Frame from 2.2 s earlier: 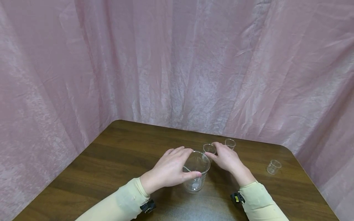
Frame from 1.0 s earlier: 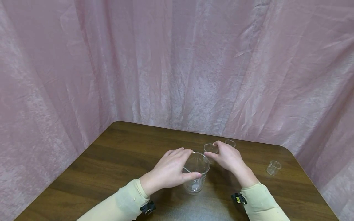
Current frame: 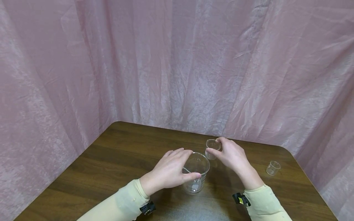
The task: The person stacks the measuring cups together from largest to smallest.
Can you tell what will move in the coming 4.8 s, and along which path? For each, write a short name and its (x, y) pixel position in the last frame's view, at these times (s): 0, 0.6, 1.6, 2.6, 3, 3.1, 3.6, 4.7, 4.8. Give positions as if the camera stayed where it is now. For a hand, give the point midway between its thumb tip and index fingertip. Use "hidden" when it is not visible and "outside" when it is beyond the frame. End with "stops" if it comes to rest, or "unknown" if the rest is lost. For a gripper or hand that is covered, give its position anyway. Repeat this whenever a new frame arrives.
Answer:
medium clear glass measuring cup: (212, 148) (214, 145) (215, 144) (212, 146) (211, 148) (210, 148) (208, 150) (203, 156) (203, 157)
right hand: (210, 145) (212, 143) (212, 141) (209, 143) (208, 145) (208, 145) (205, 147) (200, 152) (200, 153)

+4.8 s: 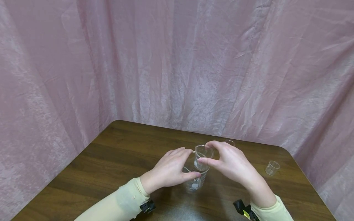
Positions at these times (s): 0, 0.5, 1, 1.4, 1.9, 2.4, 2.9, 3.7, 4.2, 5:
medium clear glass measuring cup: (203, 157) (201, 160) (199, 163) (199, 164) (198, 164) (196, 164) (195, 168) (192, 172) stops
right hand: (200, 152) (197, 155) (196, 158) (196, 159) (195, 160) (194, 161) (193, 163) (192, 168) stops

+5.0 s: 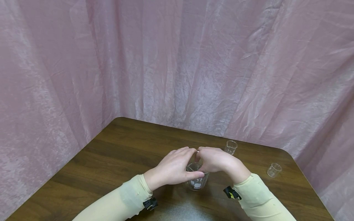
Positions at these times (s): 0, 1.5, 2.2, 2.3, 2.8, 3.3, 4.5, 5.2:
right hand: (197, 169) (197, 170) (197, 169) (197, 169) (197, 168) (198, 164) (208, 146) (217, 142)

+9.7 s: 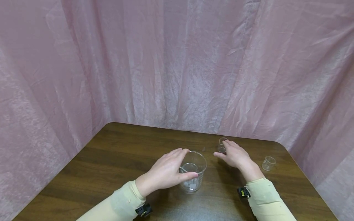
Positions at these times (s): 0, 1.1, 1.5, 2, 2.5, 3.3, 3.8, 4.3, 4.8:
small clear glass measuring cup: (222, 145) (221, 147) (220, 147) (219, 148) (217, 150) (215, 153) (214, 154) (214, 155) (214, 157)
right hand: (217, 147) (216, 143) (217, 145) (215, 146) (213, 148) (211, 150) (212, 152) (211, 154) (211, 155)

